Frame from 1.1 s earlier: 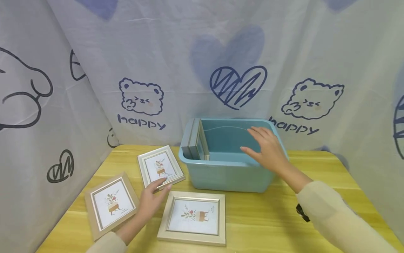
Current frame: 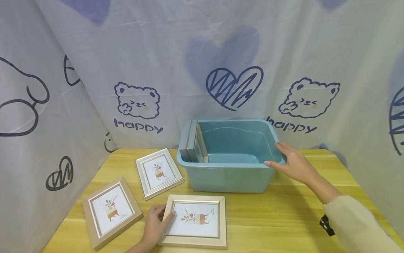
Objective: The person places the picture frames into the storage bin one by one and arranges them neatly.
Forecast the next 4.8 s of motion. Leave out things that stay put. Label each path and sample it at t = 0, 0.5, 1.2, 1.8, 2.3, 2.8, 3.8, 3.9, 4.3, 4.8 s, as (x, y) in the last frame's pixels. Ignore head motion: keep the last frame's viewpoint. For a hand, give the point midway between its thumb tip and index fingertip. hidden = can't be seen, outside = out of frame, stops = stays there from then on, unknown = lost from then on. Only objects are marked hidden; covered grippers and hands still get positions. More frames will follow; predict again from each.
cream gold picture frame: (194, 220) (195, 221) (193, 219) (196, 221) (198, 217) (198, 216) (184, 211) (182, 210) (176, 198) (166, 188)
left hand: (173, 205) (172, 206) (171, 204) (172, 201) (173, 197) (173, 195) (165, 185) (163, 183) (157, 174) (151, 163)

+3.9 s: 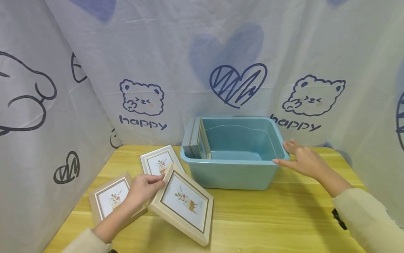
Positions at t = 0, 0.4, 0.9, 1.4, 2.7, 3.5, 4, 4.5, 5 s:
cream gold picture frame: (184, 203) (178, 192) (168, 181) (160, 166) (151, 136) (171, 126) (185, 118) (196, 116) (200, 117)
left hand: (166, 177) (160, 168) (154, 157) (144, 143) (135, 110) (163, 93) (173, 90) (183, 91) (186, 94)

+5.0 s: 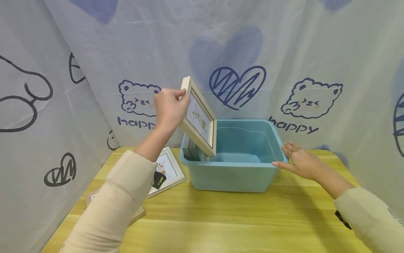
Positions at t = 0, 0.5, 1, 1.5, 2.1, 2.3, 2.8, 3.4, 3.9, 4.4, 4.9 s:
cream gold picture frame: (199, 117) (203, 124) (205, 130) (208, 137) (213, 140) (213, 142) (211, 142) (210, 142) (207, 141) stops
left hand: (186, 94) (193, 101) (198, 109) (205, 118) (208, 132) (206, 133) (208, 136) (210, 137) (207, 142) (207, 139) (200, 125)

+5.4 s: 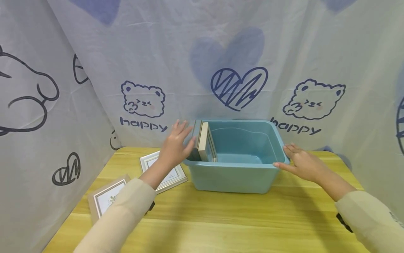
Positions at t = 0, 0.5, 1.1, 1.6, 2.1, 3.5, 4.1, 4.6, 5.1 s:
light brown wooden picture frame: (111, 200) (111, 200) (111, 200) (111, 200) (111, 200) (111, 200) (121, 204) stops
left hand: (193, 133) (184, 138) unknown

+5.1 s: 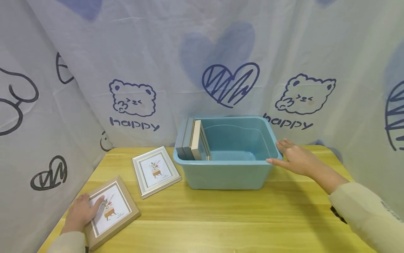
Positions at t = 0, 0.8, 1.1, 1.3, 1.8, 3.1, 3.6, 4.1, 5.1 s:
light brown wooden picture frame: (110, 210) (116, 212) (118, 212) (118, 213) (118, 216) (116, 215) (119, 209) (121, 202) (133, 186)
left hand: (99, 192) (99, 196) (98, 198) (97, 199) (96, 203) (94, 197) unknown

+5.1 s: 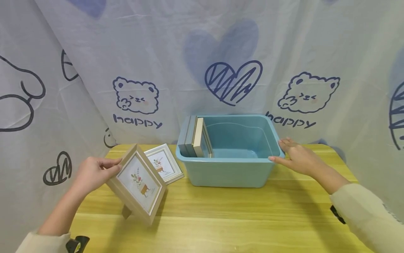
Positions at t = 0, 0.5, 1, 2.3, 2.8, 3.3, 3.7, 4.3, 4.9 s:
light brown wooden picture frame: (138, 183) (140, 174) (141, 162) (142, 146) (145, 134) (148, 122) (161, 114) (184, 105) (208, 110)
left hand: (125, 161) (125, 154) (122, 145) (122, 131) (121, 118) (119, 104) (133, 96) (157, 87) (184, 94)

